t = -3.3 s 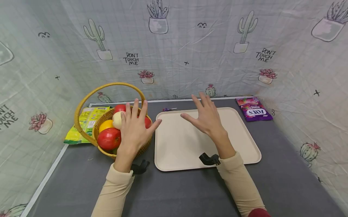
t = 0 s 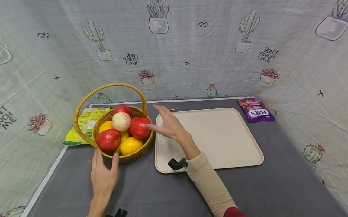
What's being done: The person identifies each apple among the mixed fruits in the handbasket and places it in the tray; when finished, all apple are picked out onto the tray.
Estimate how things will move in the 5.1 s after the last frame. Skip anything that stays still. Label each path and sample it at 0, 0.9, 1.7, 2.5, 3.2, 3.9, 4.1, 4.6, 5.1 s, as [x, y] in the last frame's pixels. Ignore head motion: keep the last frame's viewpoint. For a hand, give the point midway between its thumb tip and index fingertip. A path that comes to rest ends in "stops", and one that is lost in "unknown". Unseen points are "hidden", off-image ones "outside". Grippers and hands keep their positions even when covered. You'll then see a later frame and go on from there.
red apple: [140, 128] [140, 126] [140, 127] [142, 125] [152, 117] [158, 110] [160, 109] [161, 112] [163, 114]
right hand: [149, 115] [137, 127] [138, 128] [138, 125] [149, 116] [156, 109] [158, 107] [160, 111] [162, 113]

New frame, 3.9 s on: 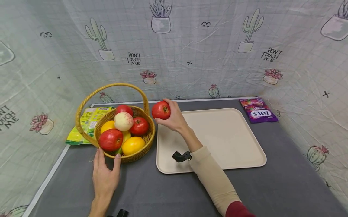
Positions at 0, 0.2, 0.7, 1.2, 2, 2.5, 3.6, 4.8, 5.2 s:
red apple: [161, 111] [162, 109] [164, 112] [165, 114] [167, 114] stops
right hand: [158, 109] [160, 107] [162, 111] [164, 113] [165, 113] [165, 111] [153, 105] [124, 125] [115, 135]

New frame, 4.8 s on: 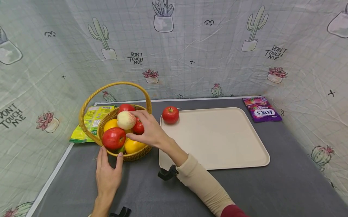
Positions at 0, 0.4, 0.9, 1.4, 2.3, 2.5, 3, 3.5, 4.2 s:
right hand: [127, 124] [118, 134] [113, 138] [112, 141] [109, 140] [108, 140] [109, 141] stops

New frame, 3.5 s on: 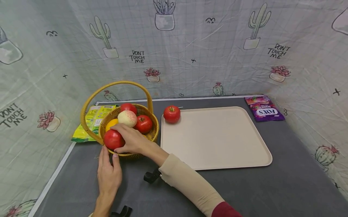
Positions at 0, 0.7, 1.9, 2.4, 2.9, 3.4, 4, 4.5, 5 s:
red apple: [114, 139] [115, 140] [127, 138] [136, 131] [146, 123] [162, 112] [176, 106] [188, 103] [191, 106]
right hand: [111, 140] [112, 141] [123, 137] [133, 131] [143, 123] [158, 110] [174, 103] [185, 101] [189, 104]

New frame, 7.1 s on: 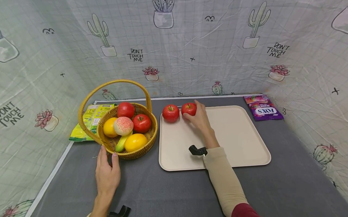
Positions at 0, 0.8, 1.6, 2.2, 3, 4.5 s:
right hand: [189, 107] [187, 101] [178, 100] [165, 102] [148, 108] [136, 119]

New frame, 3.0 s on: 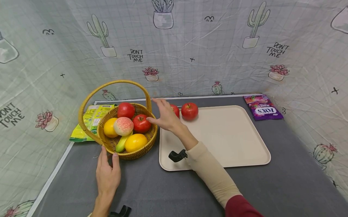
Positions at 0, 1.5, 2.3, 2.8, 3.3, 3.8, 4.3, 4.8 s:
right hand: [148, 109] [136, 120] [138, 123] [138, 123] [137, 123] [139, 121] [138, 123] [137, 125]

